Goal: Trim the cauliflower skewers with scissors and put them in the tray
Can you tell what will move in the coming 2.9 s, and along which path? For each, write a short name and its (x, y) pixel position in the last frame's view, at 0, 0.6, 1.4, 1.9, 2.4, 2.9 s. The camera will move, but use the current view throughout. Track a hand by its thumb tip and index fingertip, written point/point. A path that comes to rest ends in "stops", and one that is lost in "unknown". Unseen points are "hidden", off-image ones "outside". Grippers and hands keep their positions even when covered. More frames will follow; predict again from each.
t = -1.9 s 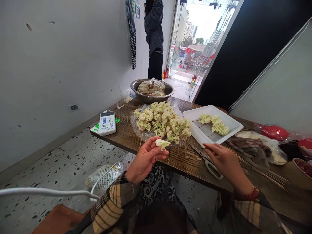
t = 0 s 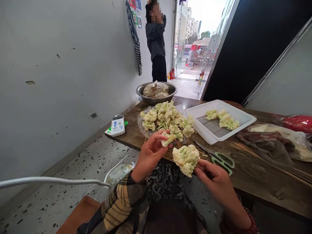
green-handled scissors: (214, 157) (214, 157) (209, 153) (206, 151) (212, 156) (233, 168)
small cauliflower floret: (168, 138) (167, 137) (163, 138) (162, 139) (160, 141) (167, 141)
large cauliflower skewer: (186, 159) (193, 153) (181, 121) (182, 126) stops
left hand: (170, 148)/(168, 143) (168, 143)/(166, 131) (165, 144)/(163, 132) (163, 144)/(163, 133) (156, 136)/(166, 136) (167, 148)/(167, 134)
right hand: (196, 168)/(195, 171) (201, 163)/(198, 161) (184, 126)/(183, 126) (210, 156)/(209, 151) (219, 164)/(218, 156) (234, 178)/(232, 161)

